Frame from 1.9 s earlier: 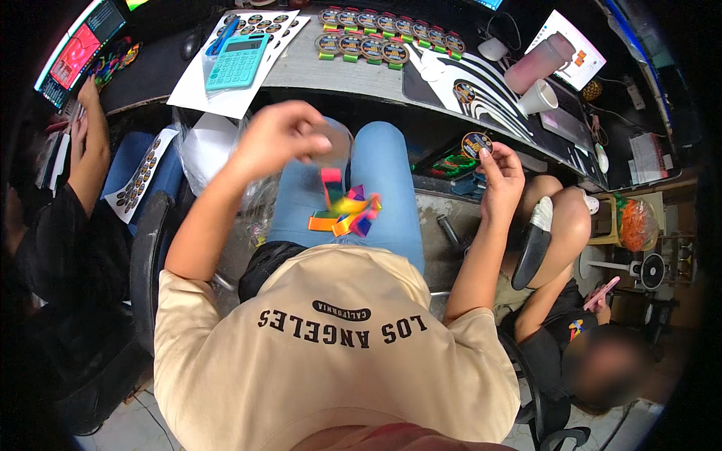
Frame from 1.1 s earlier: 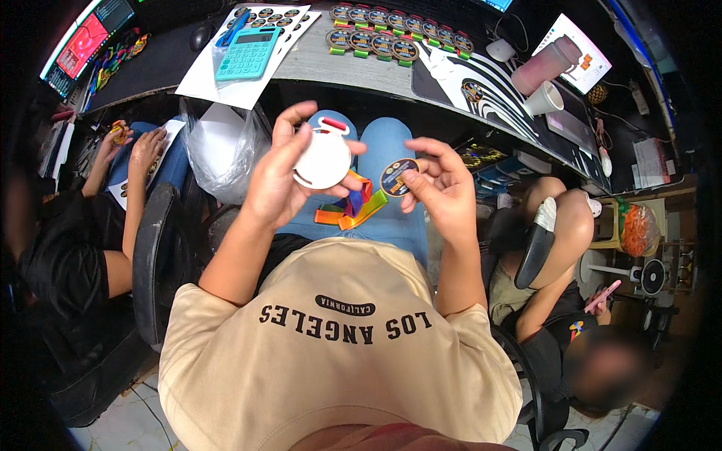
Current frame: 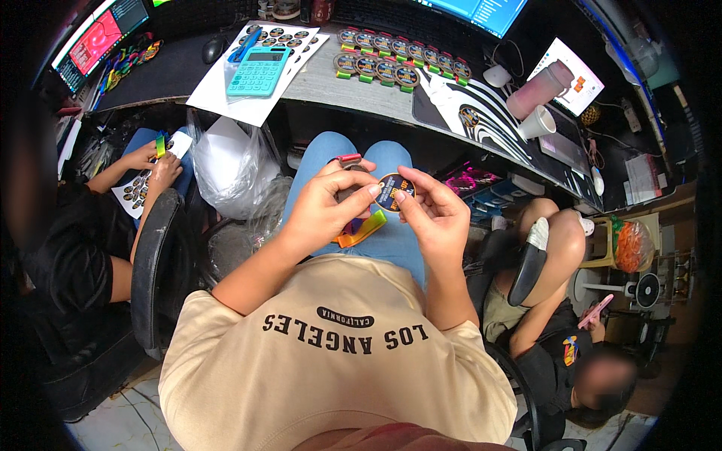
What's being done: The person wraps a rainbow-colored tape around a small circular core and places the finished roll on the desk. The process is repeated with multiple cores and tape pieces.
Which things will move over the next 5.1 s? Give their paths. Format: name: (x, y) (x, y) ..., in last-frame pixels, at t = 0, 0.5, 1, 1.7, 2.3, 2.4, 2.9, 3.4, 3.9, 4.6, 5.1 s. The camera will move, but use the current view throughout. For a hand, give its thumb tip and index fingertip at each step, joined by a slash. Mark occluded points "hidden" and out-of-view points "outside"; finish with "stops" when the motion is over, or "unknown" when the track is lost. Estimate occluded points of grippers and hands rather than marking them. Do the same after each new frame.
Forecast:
round medal with rainbow ribbon: (352, 180) (352, 179) (352, 180) (353, 179) (354, 182) (357, 185) (366, 200) (354, 196) (354, 196) (356, 181) (369, 206)
round black printed sticker: (394, 192) (395, 191) (394, 193) (395, 193) (397, 196) (398, 200) (388, 212) (387, 209) (384, 209) (388, 179) (424, 194)
left hand: (374, 190)/(378, 187) (375, 190)/(378, 185) (376, 190)/(375, 184) (379, 191)/(376, 183) (381, 202)/(379, 192) (382, 209)/(380, 203) (383, 211)/(386, 216) (381, 209)/(380, 211) (378, 200)/(380, 205) (384, 190)/(380, 185) (351, 167)/(387, 160)
right hand: (397, 198)/(401, 171) (397, 198)/(403, 172) (396, 199)/(401, 174) (398, 200)/(403, 175) (401, 201)/(407, 174) (403, 202)/(410, 180) (396, 202)/(396, 190) (397, 199)/(400, 188) (395, 205)/(395, 188) (404, 192)/(416, 187) (432, 208)/(434, 203)

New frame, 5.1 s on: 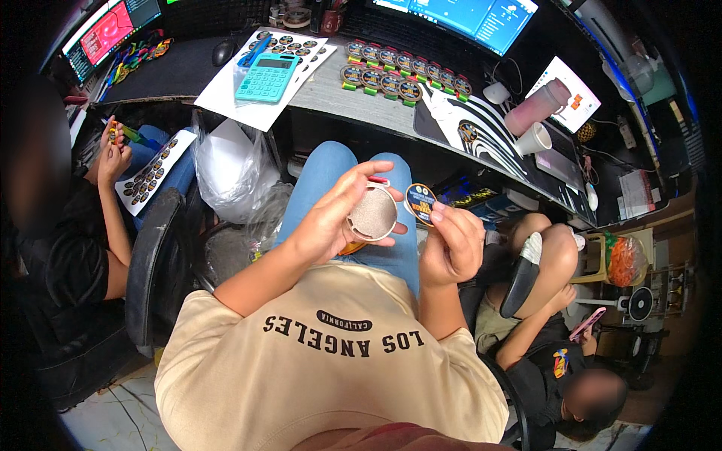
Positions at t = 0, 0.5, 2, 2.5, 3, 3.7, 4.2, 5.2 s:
round medal with rainbow ribbon: (371, 213) (379, 226) (379, 227) (379, 228) (379, 227) (379, 227) (378, 227) (364, 201)
round black printed sticker: (423, 204) (380, 230) (380, 230) (380, 230) (380, 230) (379, 228) (378, 228) (364, 202)
left hand: (356, 176)/(389, 170) (336, 176)/(399, 171) (338, 187)/(397, 172) (338, 188)/(397, 172) unknown
right hand: (430, 218)/(432, 213) (382, 256)/(386, 249) (379, 254)/(387, 245) (381, 253)/(388, 243) (381, 252)/(387, 241) (389, 247)/(387, 241) (383, 249)/(386, 240) (431, 207)/(434, 205)

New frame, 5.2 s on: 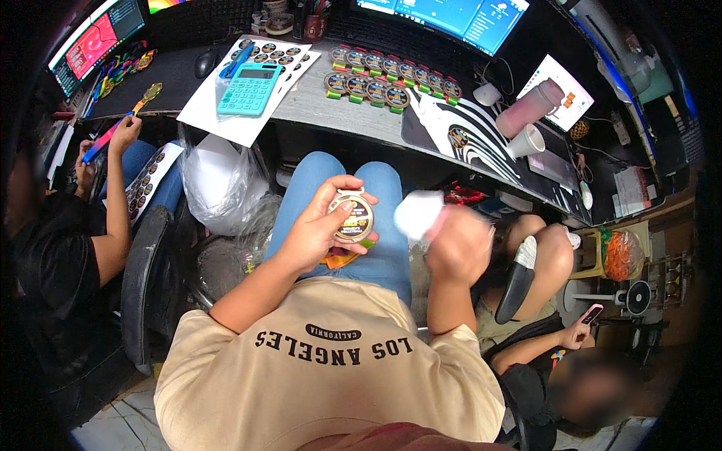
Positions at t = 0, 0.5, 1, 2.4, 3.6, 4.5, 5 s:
round medal with rainbow ribbon: (351, 218) (342, 207) (335, 206) (333, 205) (348, 271) hidden hidden
round black printed sticker: (351, 219) (342, 209) (335, 208) (334, 204) hidden hidden hidden
left hand: (353, 203)/(362, 186) (291, 165)/(352, 162) (281, 165)/(351, 170) (317, 172)/(341, 160) (377, 271)/(374, 288) (376, 288)/(371, 306) (376, 290)/(371, 305)
right hand: (420, 223)/(423, 222) (349, 238)/(348, 194) (354, 243)/(354, 202) (407, 221)/(390, 190) (379, 172)/(383, 164) (384, 192)/(437, 146) (381, 197)/(432, 153)

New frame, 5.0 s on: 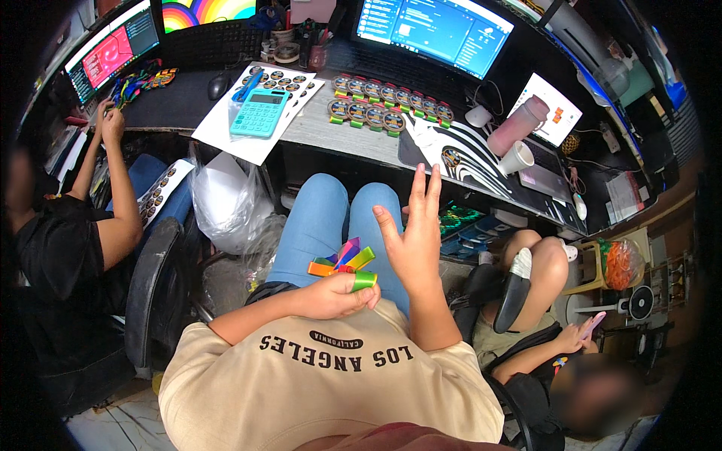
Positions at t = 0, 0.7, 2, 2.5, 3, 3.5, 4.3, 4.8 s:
round medal with rainbow ribbon: hidden hidden (319, 270) (289, 278) (303, 274) (318, 271) (286, 266) (334, 213)
left hand: (376, 294)/(371, 309) (366, 292)/(358, 303) (380, 226)/(379, 249) (356, 217)/(364, 234) (380, 208)/(390, 229) (372, 167)/(387, 191) (357, 145)/(380, 168) (391, 154)/(408, 125)
right hand: (379, 208)/(423, 168) (360, 285)/(357, 264) (436, 212)/(424, 199) (454, 194)/(450, 184) (450, 177)/(458, 179) (419, 191)/(424, 183) (412, 207)/(414, 205) (383, 205)/(376, 196)

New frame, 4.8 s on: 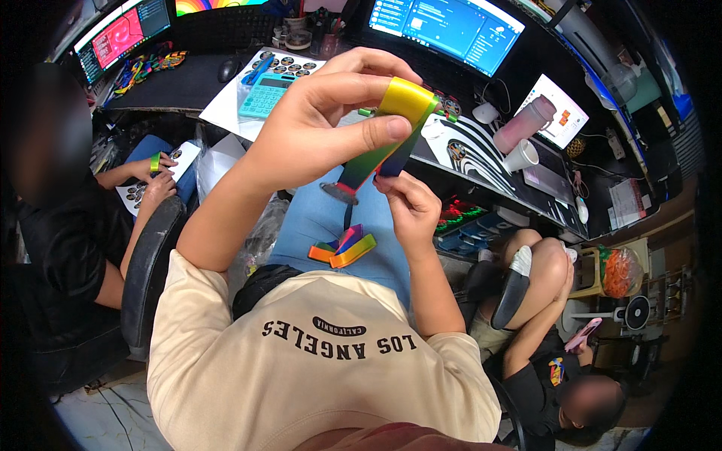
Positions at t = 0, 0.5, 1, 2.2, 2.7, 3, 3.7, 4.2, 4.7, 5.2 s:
round medal with rainbow ribbon: (340, 193) (349, 220) (362, 218) (397, 241) (402, 200) (399, 180) (475, 154) (474, 140) (430, 105) (442, 117)
round black printed sticker: hidden hidden hidden (397, 241) (402, 200) (399, 180) (475, 154) (474, 140) (430, 105) (442, 117)
left hand: (401, 132)/(419, 106) (410, 135)/(420, 104) (394, 109)/(407, 88) (388, 236)/(415, 202) (392, 212)/(415, 174) (387, 195)/(403, 169) (439, 158)/(448, 138) (445, 148)/(449, 134) (424, 163)/(426, 147) (428, 171)/(429, 154)
right hand: (388, 191)/(381, 181) (359, 218)/(365, 202) (374, 208)/(379, 202) (429, 220)/(426, 225) (409, 202)/(422, 184) (406, 185)/(425, 162) (481, 168)/(493, 168) (481, 150)/(491, 149) (432, 114)/(436, 111) (447, 124)/(453, 122)

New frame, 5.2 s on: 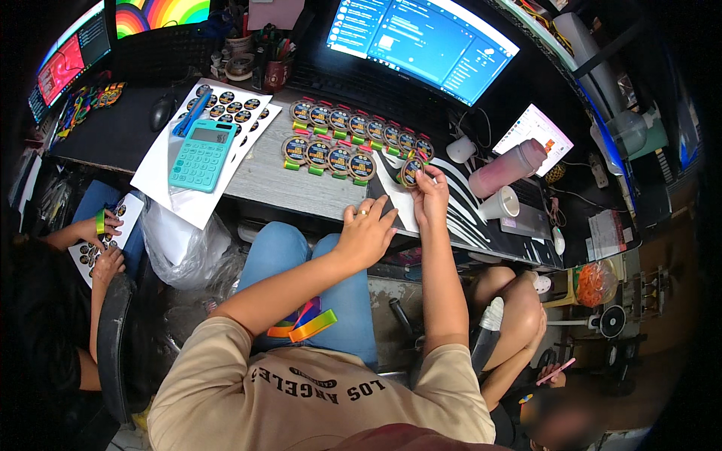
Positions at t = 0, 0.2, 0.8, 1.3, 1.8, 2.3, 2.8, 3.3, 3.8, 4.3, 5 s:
round medal with rainbow ribbon: (412, 173) (394, 173) (386, 171) stops
round black printed sticker: (412, 173) (394, 173) (386, 171) stops
round medal with rainbow ribbon: (308, 320) (308, 320) (308, 320) (308, 320) (308, 320) (308, 320) (308, 320) (307, 319) (317, 288) (324, 344) (336, 341)
round black printed sticker: hidden hidden hidden hidden hidden hidden (444, 204) (449, 237) (432, 276) (408, 338) (347, 318)
left hand: (392, 232)/(394, 211) (392, 228)/(394, 205) (392, 219)/(392, 191) (394, 217)/(390, 191) (397, 216)/(392, 190) (396, 222)/(392, 198) (347, 267)/(347, 244) (294, 333)/(290, 309) (318, 264)/(317, 260) (305, 334)/(318, 336) (314, 340)/(317, 341)
right hand: (417, 171)/(424, 167) (401, 170)/(408, 164) (393, 168)/(398, 162) (390, 168)/(397, 165) (388, 169)/(397, 169) (404, 165)/(409, 167) (432, 209)/(451, 201) (444, 242)/(454, 231) (432, 279)/(438, 261) (404, 337)/(394, 331) (365, 315)/(364, 317)

